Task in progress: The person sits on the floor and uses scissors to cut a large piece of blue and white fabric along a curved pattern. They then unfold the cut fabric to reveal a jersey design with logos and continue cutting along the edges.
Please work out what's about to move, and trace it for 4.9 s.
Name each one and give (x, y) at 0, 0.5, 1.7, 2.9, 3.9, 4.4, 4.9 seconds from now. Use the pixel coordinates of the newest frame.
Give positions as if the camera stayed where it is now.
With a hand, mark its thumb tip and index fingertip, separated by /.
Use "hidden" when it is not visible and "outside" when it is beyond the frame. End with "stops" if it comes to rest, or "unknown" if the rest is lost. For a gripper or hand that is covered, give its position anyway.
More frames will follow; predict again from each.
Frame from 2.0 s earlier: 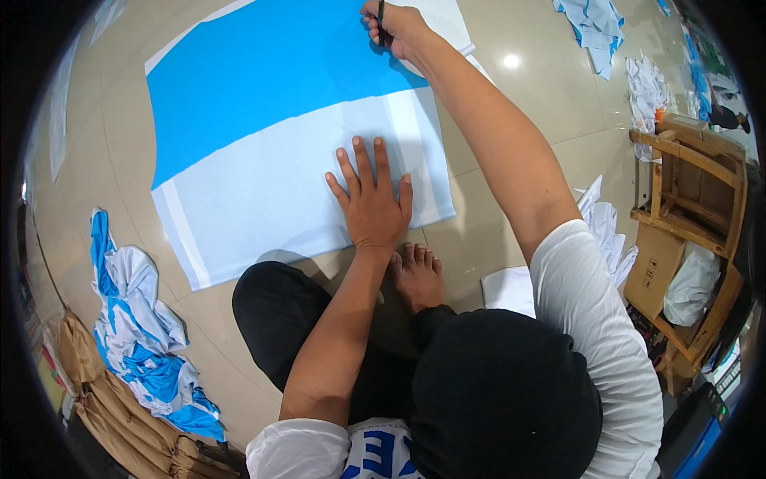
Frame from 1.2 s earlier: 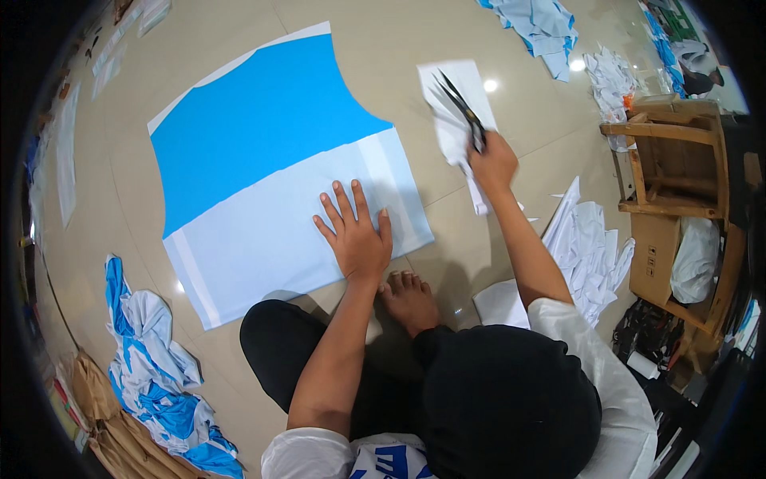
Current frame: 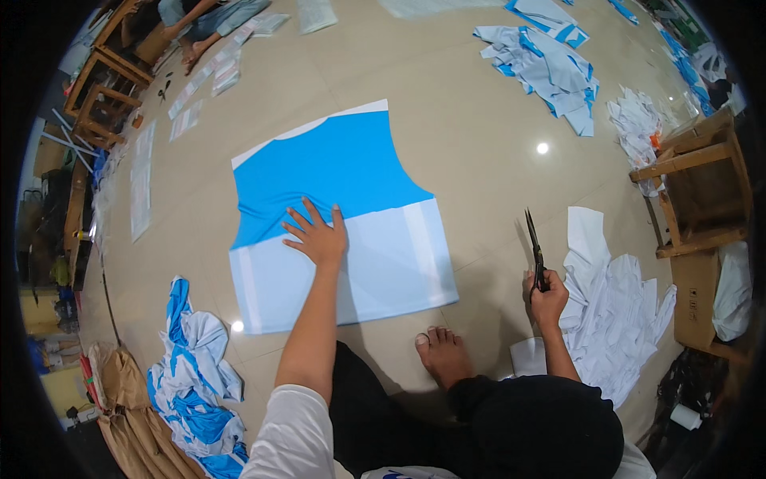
blue and white jersey fabric panel: (335, 216) (354, 210) (327, 223) (354, 223) (345, 214) (348, 215) (353, 211)
black scissors: (536, 254) (540, 262) (504, 262) (485, 299) (479, 317) (481, 312) (482, 309)
left hand: (337, 209)/(303, 199) (337, 217)/(318, 187) (441, 261)/(442, 228) (364, 155)/(335, 137) (327, 172)/(304, 152) (390, 159)/(371, 134) (432, 231)/(428, 213)
right hand: (531, 273)/(538, 279) (534, 282)/(539, 289) (497, 285)/(507, 291) (478, 324)/(492, 334) (474, 340)/(487, 351) (475, 334)/(485, 346) (475, 332)/(485, 344)

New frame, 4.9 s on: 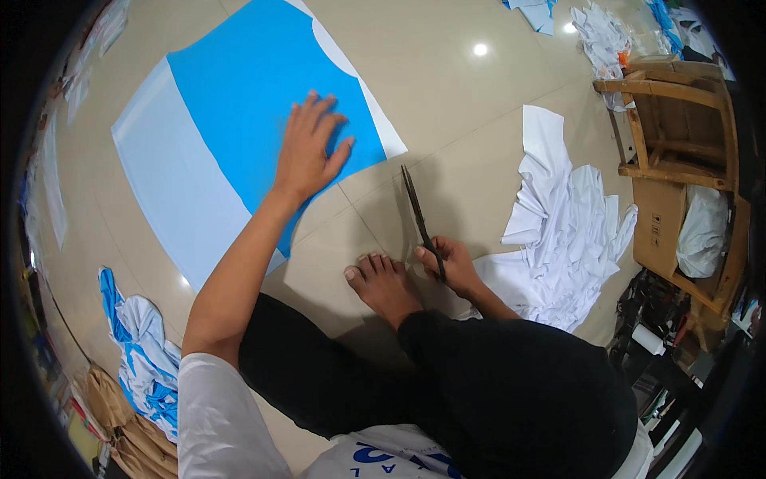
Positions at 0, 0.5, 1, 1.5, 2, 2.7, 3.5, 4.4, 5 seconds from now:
blue and white jersey fabric panel: (245, 132) (246, 144) (248, 143) (248, 150) (244, 153) (245, 155) (246, 156) hidden hidden
black scissors: (421, 224) (416, 218) (403, 199) (403, 197) (403, 195) (404, 197) (403, 190) (401, 186) (399, 178)
left hand: (348, 138)/(340, 116) (366, 168)/(361, 163) (364, 163)/(360, 158) (324, 128)/(311, 101) (311, 126)/(287, 97) unknown
right hand: (416, 252)/(430, 264) (413, 247)/(428, 259) (400, 228)/(408, 243) (400, 222)/(417, 239) (400, 222)/(415, 238) (401, 226)/(412, 238) (402, 219)/(412, 233) (400, 216)/(409, 227) (398, 208)/(409, 222)

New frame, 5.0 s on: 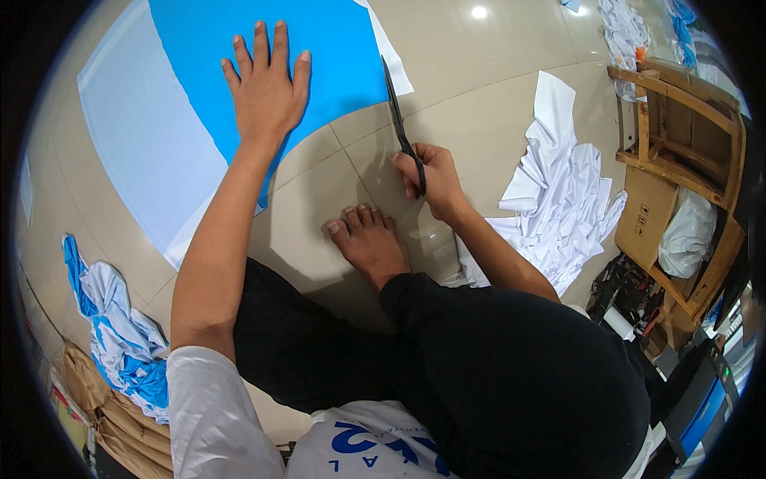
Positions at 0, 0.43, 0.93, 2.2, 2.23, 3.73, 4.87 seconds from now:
black scissors: (399, 123) (397, 120) (398, 119) (395, 106) (395, 104) (395, 93) (394, 81)
right hand: (394, 156)/(405, 173) (391, 153)/(400, 167) (394, 152)/(403, 167) (390, 138)/(400, 152) (390, 137)/(400, 150) (390, 124)/(402, 138) (389, 110)/(399, 122)

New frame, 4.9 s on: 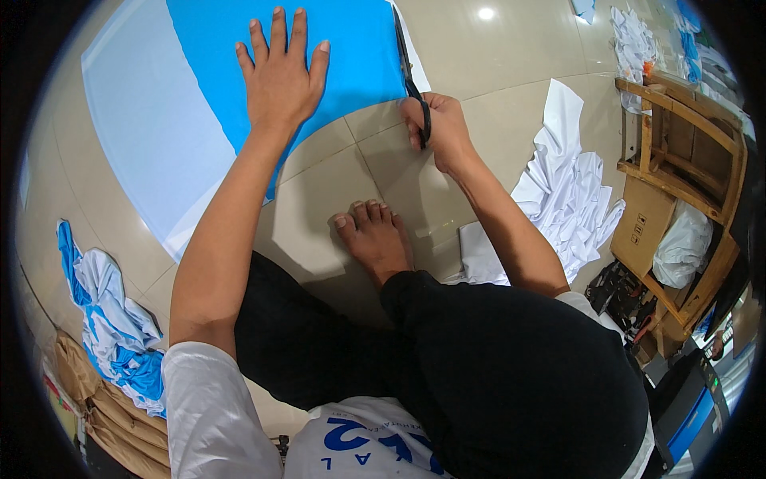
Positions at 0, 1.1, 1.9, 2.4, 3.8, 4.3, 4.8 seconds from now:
blue and white jersey fabric panel: hidden hidden hidden (231, 88) (239, 85) (263, 85) (264, 89)
black scissors: (408, 78) (407, 78) (406, 69) (404, 66) (441, 78) (476, 145) (474, 113)
right hand: (401, 107)/(411, 120) (400, 107)/(411, 118) (398, 98)/(409, 109) (398, 93)/(406, 104) (440, 108)/(453, 121) (478, 175)/(494, 187) (488, 145)/(506, 151)

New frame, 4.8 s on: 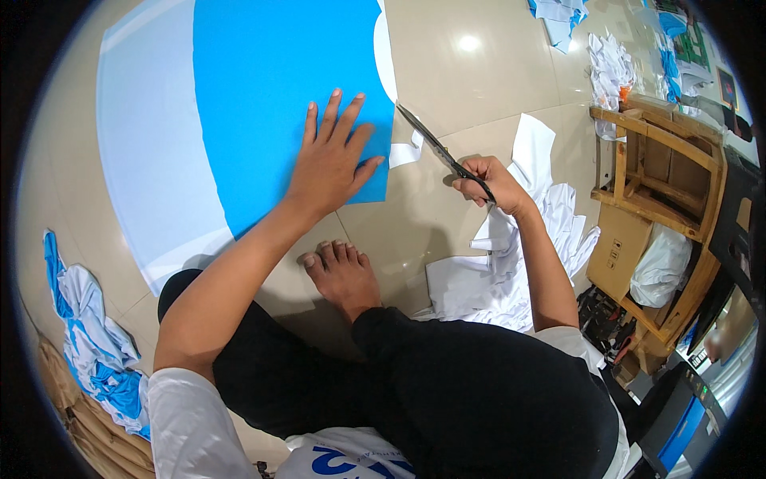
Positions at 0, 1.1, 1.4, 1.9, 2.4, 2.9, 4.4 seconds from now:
black scissors: (443, 152) (434, 135) (433, 136) (433, 138) (431, 141) (426, 142) (419, 139)
right hand: (455, 183)/(474, 189) (448, 165)/(461, 170) (448, 165)/(461, 170) (446, 167)/(455, 174) (440, 170)/(449, 179) (436, 175)/(442, 183) (421, 171)/(430, 180)

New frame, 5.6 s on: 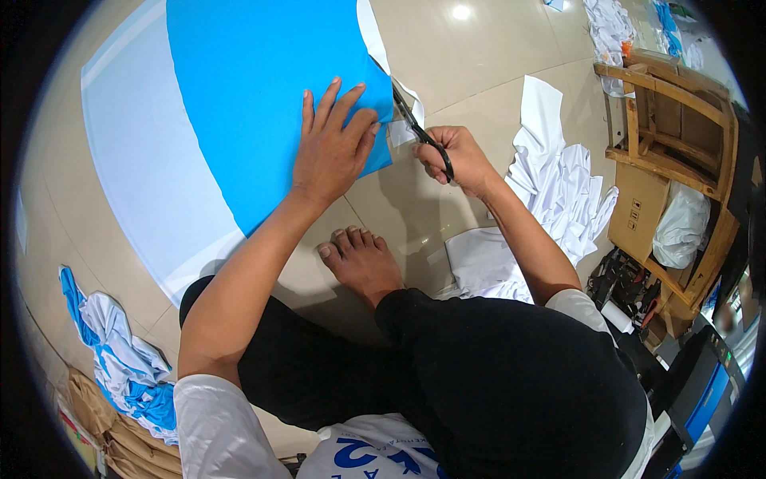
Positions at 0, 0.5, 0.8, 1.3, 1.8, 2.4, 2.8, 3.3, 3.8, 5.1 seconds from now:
black scissors: (412, 120) (404, 109) (402, 109) (401, 109) (399, 105) (399, 109) (397, 102) (396, 104) (396, 109) (387, 95)
right hand: (416, 150)/(428, 160) (406, 141)/(417, 152) (402, 139)/(414, 149) (402, 138)/(413, 149) (399, 136)/(410, 146) (395, 139)/(406, 149) (390, 126)/(403, 139) (386, 122)/(398, 135) (383, 125)/(394, 136) (375, 109)/(384, 124)

